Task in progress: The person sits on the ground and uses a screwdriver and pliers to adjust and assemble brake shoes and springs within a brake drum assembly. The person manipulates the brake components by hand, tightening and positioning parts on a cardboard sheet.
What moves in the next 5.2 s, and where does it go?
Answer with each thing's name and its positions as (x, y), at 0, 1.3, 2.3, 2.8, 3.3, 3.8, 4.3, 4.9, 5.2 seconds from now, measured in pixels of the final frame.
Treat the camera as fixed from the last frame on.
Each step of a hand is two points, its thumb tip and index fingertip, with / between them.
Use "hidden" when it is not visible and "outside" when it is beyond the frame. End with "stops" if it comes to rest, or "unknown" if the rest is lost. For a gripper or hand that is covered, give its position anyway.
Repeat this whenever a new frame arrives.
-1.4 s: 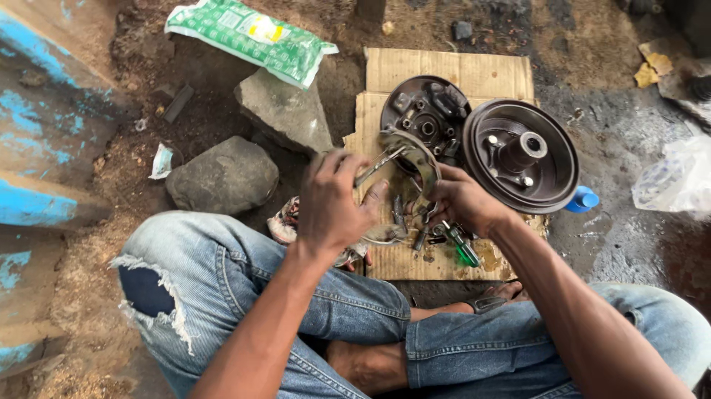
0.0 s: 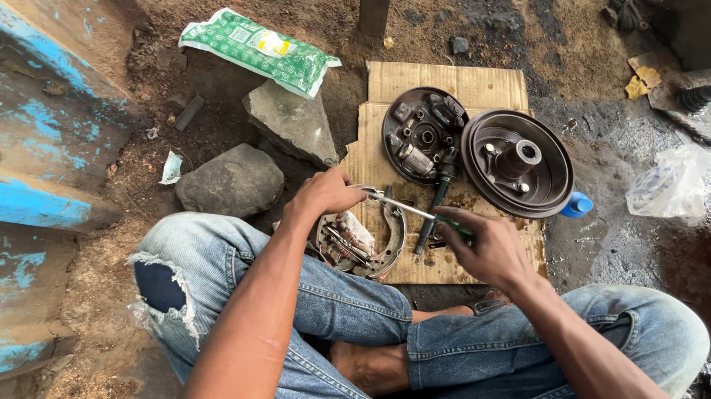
green-handled screwdriver: (428, 216) (421, 217) (405, 223) (403, 216) (407, 209) (400, 194) (404, 155) (317, 121) (301, 116)
left hand: (363, 198)/(350, 194) (358, 204)/(350, 181) (333, 214)/(335, 213) (330, 216)/(334, 216) (339, 210)/(338, 200) (351, 202)/(359, 182) (394, 185)/(395, 169) (324, 131)/(321, 125) (311, 126)/(310, 118)
right hand: (438, 229)/(439, 214) (430, 234)/(427, 208) (427, 248)/(418, 216) (421, 243)/(424, 212) (419, 229)/(426, 214) (415, 203)/(424, 202) (389, 169)/(389, 132) (318, 195)/(321, 182) (316, 195)/(335, 185)

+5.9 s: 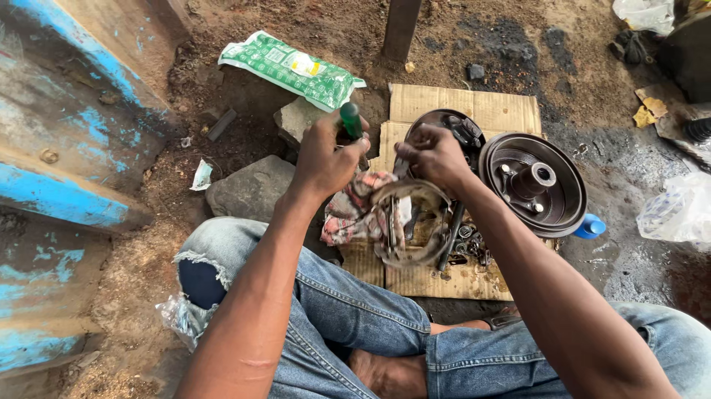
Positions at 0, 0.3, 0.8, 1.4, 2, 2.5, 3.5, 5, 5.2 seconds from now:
brake shoe assembly with springs: (411, 224) (410, 221) (418, 253) stops
green-handled screwdriver: (354, 129) (361, 130) (375, 172) (384, 177) (406, 174) (413, 189) (411, 202) (383, 166) (396, 180)
red-handled pliers: (401, 167) (404, 166) (445, 137) (501, 244) (506, 246) (502, 251) (470, 275) (464, 231) (491, 249)
stained red and white rag: (355, 211) (358, 204) (366, 241) stops
left hand: (364, 140)/(364, 135) (367, 150)/(365, 146) (372, 189)/(368, 184) (378, 193)/(381, 182) (419, 188)/(417, 181) (412, 200)/(423, 198) (402, 213)/(412, 218) (392, 153)/(394, 159) (406, 157)/(401, 169)
right hand: (398, 145)/(406, 152) (405, 138)/(407, 147) (503, 80)/(486, 94) (503, 174)/(489, 187) (485, 205)/(479, 192) (476, 206)/(471, 198) (458, 260)/(443, 237) (470, 246)/(463, 207) (447, 228)/(451, 194)

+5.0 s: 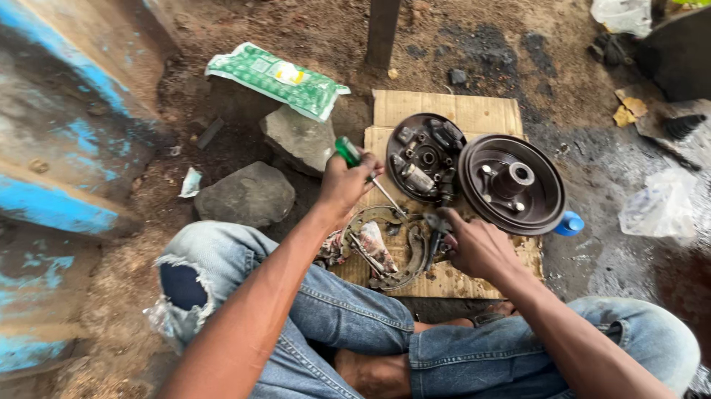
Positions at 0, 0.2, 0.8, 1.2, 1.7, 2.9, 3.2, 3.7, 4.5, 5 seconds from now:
brake shoe assembly with springs: (387, 248) (387, 248) (389, 246) (395, 243) (410, 237) (426, 198) (422, 203) stops
green-handled screwdriver: (364, 171) (378, 184) (436, 200) (433, 211) hidden (439, 221) stops
red-handled pliers: (441, 231) (471, 240) stops
stained red and white rag: (344, 244) (344, 244) (344, 244) (344, 244) (371, 243) (338, 235) stops
left hand: (373, 158)/(375, 163) (388, 162)/(383, 174) (365, 223)/(373, 207) (378, 216)/(371, 217) (406, 229)/(402, 206) (398, 183)/(394, 188) (406, 197)/(380, 182) (405, 187)/(394, 181) (407, 194)/(388, 176) (409, 197)/(399, 180)
right hand: (452, 246)/(445, 209) (428, 229)/(431, 196) (446, 216)/(443, 192) (439, 217)/(436, 195) (414, 225)/(410, 203) (478, 161)/(454, 178) (470, 169)/(450, 187) (463, 172)/(447, 199) (470, 173)/(445, 189) (476, 168)/(449, 185)

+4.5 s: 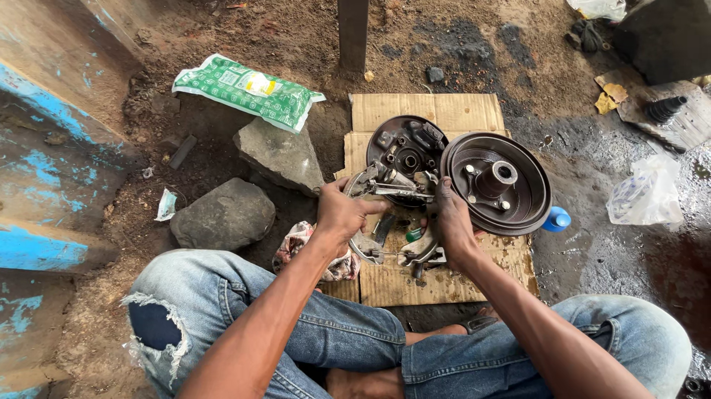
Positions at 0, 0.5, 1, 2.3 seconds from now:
right hand: (449, 179)/(426, 195) (455, 173)/(430, 190) (411, 202)/(423, 192) (409, 208)/(414, 192)

